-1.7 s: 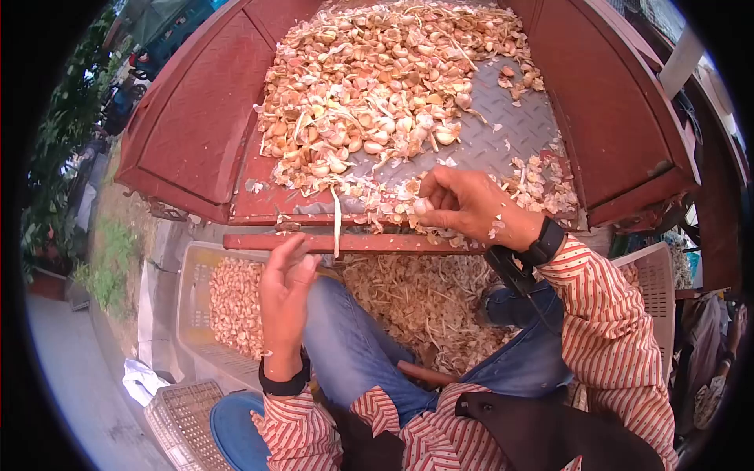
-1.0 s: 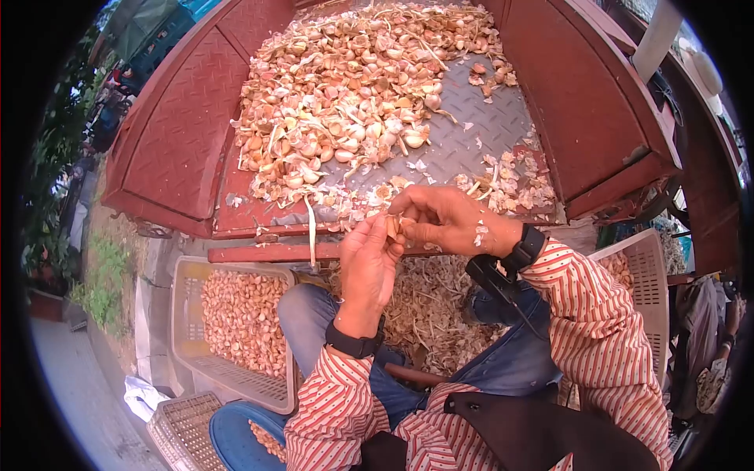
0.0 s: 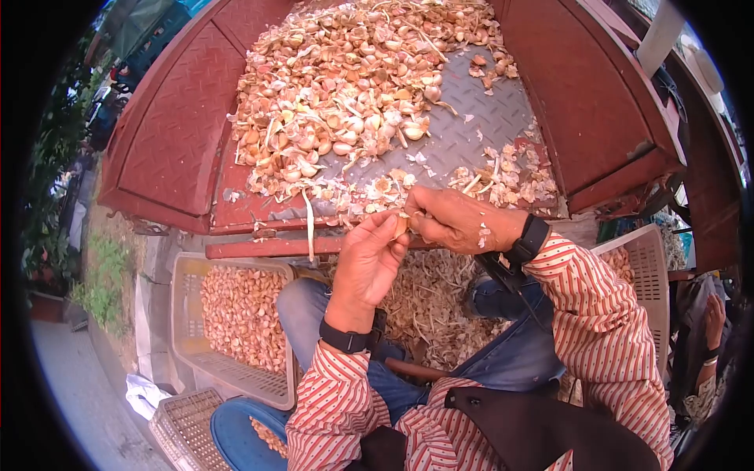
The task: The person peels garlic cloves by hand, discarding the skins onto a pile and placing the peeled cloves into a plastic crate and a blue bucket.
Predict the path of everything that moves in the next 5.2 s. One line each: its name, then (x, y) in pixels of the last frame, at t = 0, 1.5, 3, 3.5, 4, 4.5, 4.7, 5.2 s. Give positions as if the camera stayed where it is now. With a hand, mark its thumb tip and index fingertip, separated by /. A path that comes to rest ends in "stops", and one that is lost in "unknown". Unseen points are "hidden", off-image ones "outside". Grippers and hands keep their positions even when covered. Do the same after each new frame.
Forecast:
garlic clove: (401, 224) (366, 287) hidden hidden hidden hidden hidden hidden
garlic clove: hidden hidden (374, 331) (375, 325) (360, 312) (380, 299) (389, 291) (237, 311)
left hand: (387, 221)/(393, 213) (358, 282)/(370, 262) outside outside (216, 352)/(201, 336) (367, 287)/(380, 276) (370, 289)/(384, 277) (237, 310)/(235, 299)
right hand: (416, 222)/(418, 217) (401, 273)/(404, 269) (380, 331)/(375, 328) (380, 322)/(375, 316) (366, 309)/(363, 303) (387, 295)/(385, 286) (392, 286)/(398, 281) (419, 264)/(420, 261)

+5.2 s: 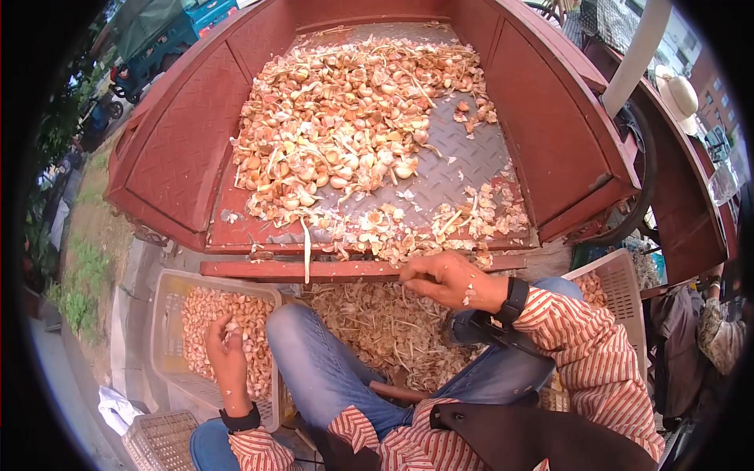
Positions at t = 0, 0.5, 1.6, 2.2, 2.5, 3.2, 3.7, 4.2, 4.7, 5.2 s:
garlic clove: hidden (399, 188) (365, 280) (206, 313) (158, 320) (235, 327) hidden hidden hidden hidden
garlic clove: hidden hidden hidden hidden hidden hidden hidden hidden (394, 232) (399, 255)
left hand: (233, 325)/(231, 315) (356, 249)/(353, 237) (363, 276)/(367, 263) unknown
right hand: (409, 285)/(410, 283) (407, 183)/(412, 176) (398, 273)/(398, 258) (398, 202)/(400, 195) (453, 92)/(459, 84) (405, 72)/(413, 73) (389, 140)/(394, 114) (439, 291)/(432, 266) (412, 232)/(423, 228) (410, 248)/(420, 241)

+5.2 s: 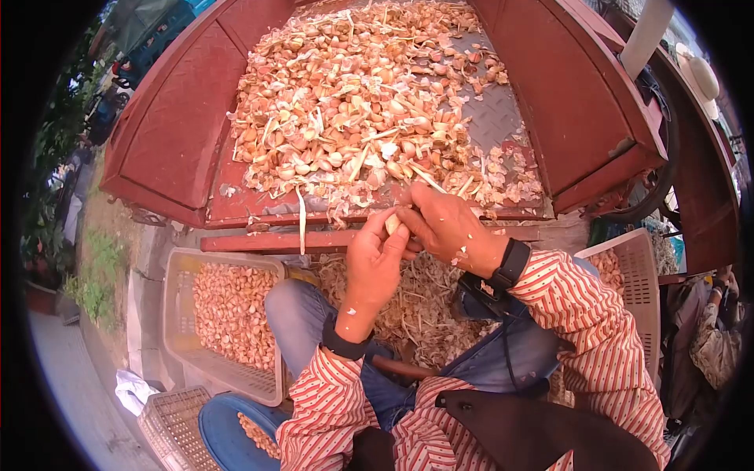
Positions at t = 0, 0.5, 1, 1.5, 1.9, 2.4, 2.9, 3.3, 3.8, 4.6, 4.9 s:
garlic clove: (392, 224) (397, 236) (408, 258) hidden hidden hidden hidden hidden hidden hidden hidden
garlic clove: hidden hidden hidden hidden hidden (405, 210) (398, 240) hidden hidden hidden hidden
garlic clove: hidden hidden hidden hidden hidden hidden hidden hidden hidden (420, 175) (410, 202)
dry garlic stalk: (426, 178) (426, 178) (426, 178) (409, 191) (417, 218) stops
left hand: (402, 223)/(409, 214) (399, 239)/(408, 219) (391, 250)/(417, 234) (221, 282)/(214, 268) (387, 225)/(387, 214) (393, 218)/(401, 213) (383, 236)/(397, 234) (380, 236)/(397, 229) (388, 243)/(405, 253) (360, 209)/(362, 199) (397, 197)/(416, 195)
right hand: (403, 215)/(416, 208) (429, 209)/(428, 205) (413, 265)/(416, 255) (432, 227)/(426, 216) (423, 180)/(421, 171) (405, 222)/(412, 205) (405, 243)/(407, 223) (396, 274)/(396, 253) (403, 243)/(415, 236) (423, 177)/(418, 164) (411, 210)/(405, 197)

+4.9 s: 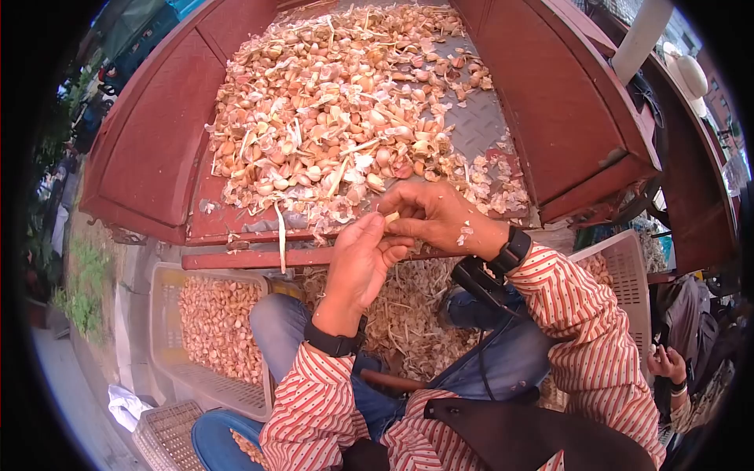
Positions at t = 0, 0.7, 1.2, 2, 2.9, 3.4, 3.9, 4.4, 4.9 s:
garlic clove: hidden hidden (422, 172) (293, 278) hidden hidden hidden hidden hidden
left hand: (377, 215)/(397, 211) (191, 410)/(191, 405) (233, 319)/(248, 295) (284, 248)/(299, 239) (365, 242)/(369, 225) (343, 253)/(353, 225) (338, 250)/(356, 238) (357, 255)/(370, 244) (209, 280)/(207, 265)
right hand: (392, 228)/(385, 214) (424, 185)/(418, 173) (424, 167)/(418, 166) (391, 176)/(397, 168) (370, 245)/(372, 236) (375, 249)/(382, 234) (367, 290)/(369, 275) (373, 275)/(376, 264) (403, 179)/(399, 172)

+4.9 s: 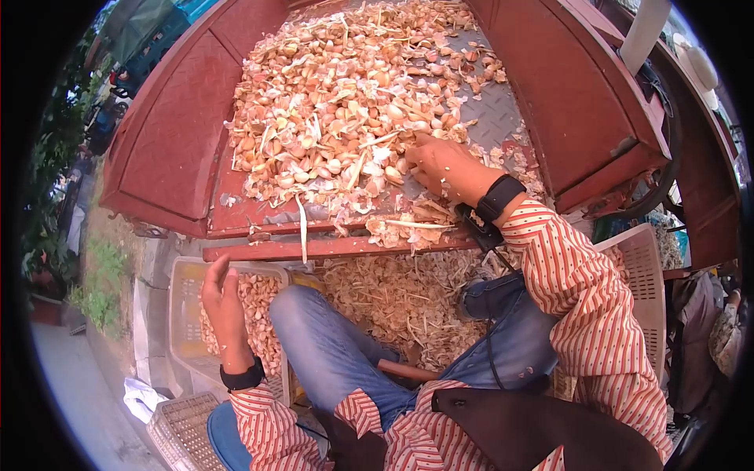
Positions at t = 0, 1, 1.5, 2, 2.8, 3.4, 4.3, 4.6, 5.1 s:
garlic clove: hidden (401, 178) (413, 170) (385, 194) (237, 258) hidden hidden hidden hidden
garlic clove: hidden hidden hidden hidden hidden (393, 185) (351, 239) hidden hidden
large garlic clove: hidden hidden hidden hidden hidden hidden hidden (350, 175) (380, 204)
left hand: (231, 270)/(229, 255) (311, 227)/(309, 212) (370, 179)/(359, 163) (367, 193)/(374, 189) (232, 264)/(230, 253) (408, 200)/(407, 189) (336, 236)/(355, 226) (240, 266)/(238, 253) (371, 195)/(385, 192)
right hand: (421, 170)/(416, 164) (419, 181)/(414, 164) (418, 175)/(416, 161) (408, 196)/(408, 190) (433, 153)/(425, 145) (412, 206)/(414, 190) (419, 178)/(423, 165) (367, 192)/(361, 178) (393, 214)/(396, 202)

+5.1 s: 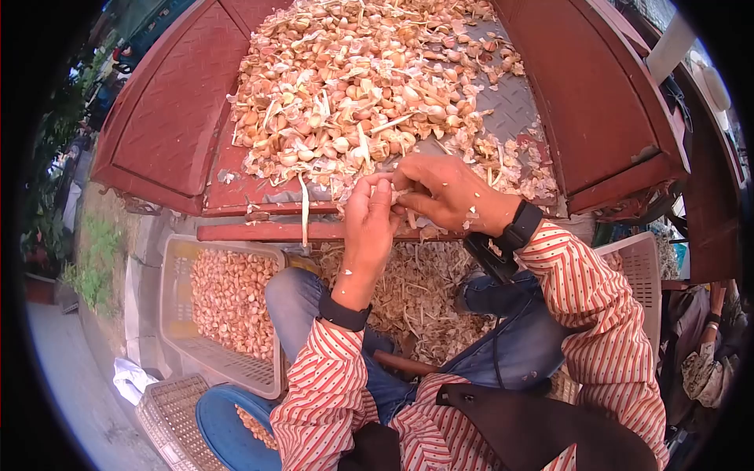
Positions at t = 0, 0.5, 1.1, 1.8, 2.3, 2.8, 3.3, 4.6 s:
large garlic clove: (392, 188) (390, 201) (420, 223) (425, 213) (420, 215) (420, 225) (425, 240) (419, 211)
left hand: (382, 178)/(397, 176) (383, 196)/(391, 178) (413, 212)/(423, 204) (420, 203)/(423, 198) (401, 204)/(421, 192) (394, 208)/(422, 203) (411, 212)/(434, 225) (412, 205)/(411, 211)
right hand: (406, 200)/(410, 187) (443, 179)/(433, 156) (416, 213)/(413, 196) (422, 197)/(439, 190) (430, 189)/(433, 191) (440, 217)/(431, 202) (452, 242)/(438, 227) (427, 228)/(420, 194)

